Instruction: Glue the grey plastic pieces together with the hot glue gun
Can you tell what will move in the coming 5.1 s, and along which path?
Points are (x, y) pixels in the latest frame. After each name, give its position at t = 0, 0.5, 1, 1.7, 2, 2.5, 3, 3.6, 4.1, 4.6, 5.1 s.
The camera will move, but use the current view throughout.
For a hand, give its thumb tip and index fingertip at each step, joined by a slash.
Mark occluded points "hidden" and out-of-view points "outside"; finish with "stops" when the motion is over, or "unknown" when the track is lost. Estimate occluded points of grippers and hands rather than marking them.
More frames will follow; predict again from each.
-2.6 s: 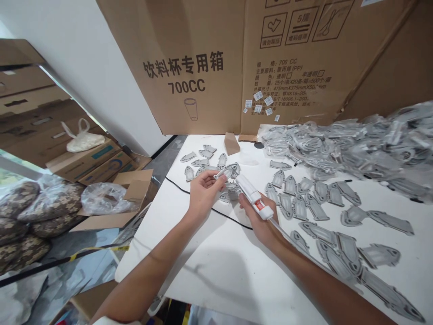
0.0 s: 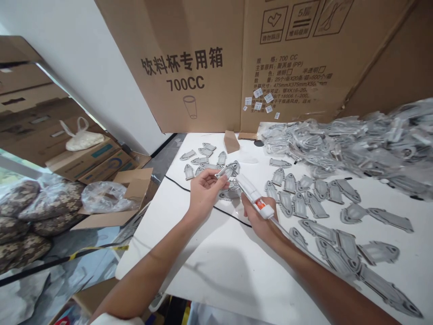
white hot glue gun: (255, 197) (256, 196) (255, 197) (256, 196) (254, 190) (262, 183) (253, 190) (246, 196) stops
grey plastic piece: (227, 170) (226, 169) (226, 169) (219, 166) (212, 163) (211, 165) (209, 172) (217, 173) stops
left hand: (231, 176)/(224, 175) (229, 176)/(225, 175) (229, 175)/(225, 173) (218, 171)/(217, 169) (218, 169)/(210, 165) (217, 169)/(212, 166) (222, 171)/(214, 166) (222, 172)/(216, 168) (224, 174)/(221, 169) stops
right hand: (239, 194)/(251, 216) (241, 195)/(248, 215) (242, 195)/(246, 211) (240, 194)/(242, 209) (240, 195)/(244, 195) (249, 187)/(242, 188) (239, 194)/(244, 202) (236, 198)/(247, 210) (235, 197)/(251, 212) (236, 197)/(252, 212) (240, 199)/(255, 213)

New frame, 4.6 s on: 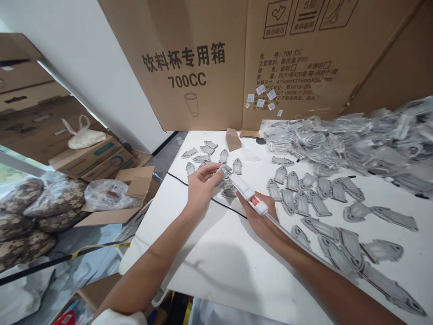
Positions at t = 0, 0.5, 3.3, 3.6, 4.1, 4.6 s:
white hot glue gun: (248, 194) (248, 194) hidden hidden hidden (273, 183)
grey plastic piece: (220, 171) (221, 171) (259, 169) (259, 170) (259, 173) (259, 176)
grey plastic piece: (280, 174) (280, 174) hidden hidden hidden (242, 161)
left hand: (226, 171)/(222, 167) (226, 173)/(222, 168) (261, 170)/(261, 166) unknown

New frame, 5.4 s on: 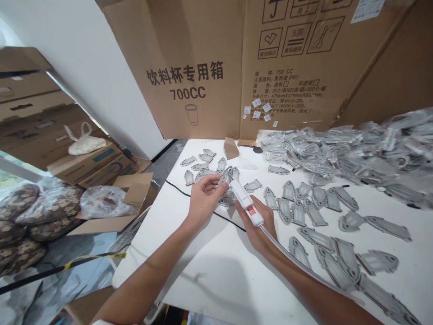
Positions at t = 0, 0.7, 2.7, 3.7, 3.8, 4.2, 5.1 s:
grey plastic piece: (226, 176) (226, 178) (216, 176) (219, 180) stops
left hand: (231, 183)/(224, 180) (231, 184)/(226, 182) (224, 181)/(213, 167) (224, 179)/(221, 174) stops
right hand: (237, 204)/(246, 215) (243, 204)/(255, 219) unknown

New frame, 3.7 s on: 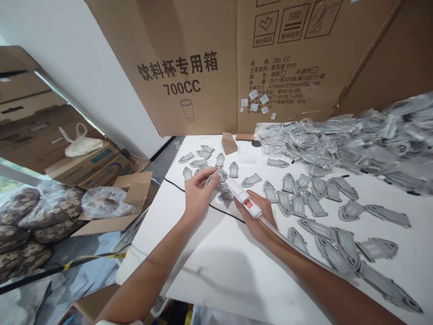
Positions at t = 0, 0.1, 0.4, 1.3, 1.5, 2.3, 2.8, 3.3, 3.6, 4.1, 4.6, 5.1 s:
white hot glue gun: (243, 197) (243, 197) (242, 198) (244, 197) (245, 196) (262, 191) (280, 186) (279, 183) (260, 184) (239, 196) (239, 197) (242, 198)
grey plastic piece: (216, 175) (217, 175) (216, 176) (215, 175) (214, 175) (219, 158) (254, 141) (237, 156) stops
grey plastic piece: (277, 162) (277, 162) (277, 162) (277, 162) (277, 162) (277, 162) (277, 162) (254, 162) (238, 161) (215, 173) (217, 174) (218, 174)
left hand: (222, 174)/(219, 170) (222, 175)/(219, 170) (222, 175)/(218, 172) (221, 175)/(218, 171) (220, 175)/(219, 171) (224, 160)/(224, 158) (251, 152)/(254, 147) (264, 165)/(268, 162) (243, 167)/(238, 166) (221, 176)/(215, 175) (224, 179)/(218, 176) (224, 179)/(220, 177)
right hand: (238, 200)/(247, 211) (238, 200)/(247, 211) (239, 201)/(251, 213) (240, 200)/(252, 213) (239, 199)/(251, 212) (253, 189)/(255, 200) (265, 182)/(261, 191) (266, 181)/(266, 194) (251, 185)/(251, 195) (237, 200)/(238, 207) (236, 201)/(241, 210) (239, 201)/(249, 213)

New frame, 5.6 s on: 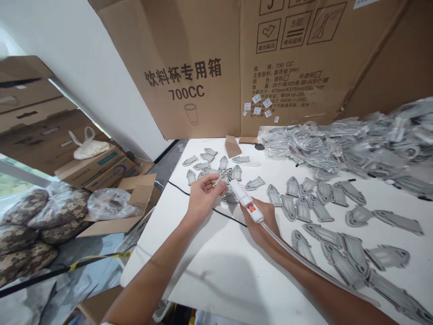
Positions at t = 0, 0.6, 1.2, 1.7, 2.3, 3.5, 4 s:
grey plastic piece: (223, 177) (223, 177) (215, 171) (212, 174) (215, 176) stops
left hand: (230, 181)/(224, 179) (223, 182)/(226, 178) (218, 176)/(212, 171) (220, 177)/(217, 172) (221, 178)/(213, 175) (224, 181)/(215, 178) (223, 181)/(215, 179)

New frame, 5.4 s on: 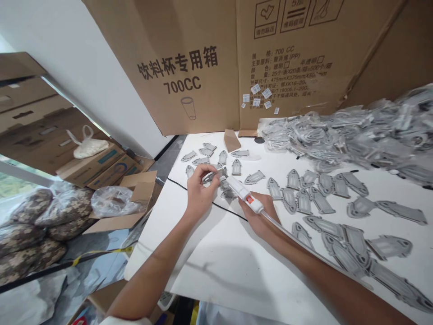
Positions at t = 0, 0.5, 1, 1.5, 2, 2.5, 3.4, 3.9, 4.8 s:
white hot glue gun: (244, 194) (257, 193) (275, 182) (295, 179) (319, 174) (299, 178) (246, 196) stops
grey plastic piece: (214, 174) (211, 169) (248, 155) (251, 158) (253, 161) stops
grey plastic piece: (274, 189) (274, 189) (274, 185) (275, 181) (275, 177) (226, 162) (218, 170) (221, 171) (222, 171)
left hand: (220, 174)/(217, 172) (218, 173)/(212, 166) (254, 160)/(254, 155) (269, 189)/(277, 178) (272, 191)/(278, 179) (237, 168)/(227, 154) (225, 173)/(220, 174) (229, 176)/(226, 177) (229, 177)/(226, 178)
right hand: (242, 199)/(253, 210) (247, 192)/(254, 205) (265, 181)/(264, 189) unknown

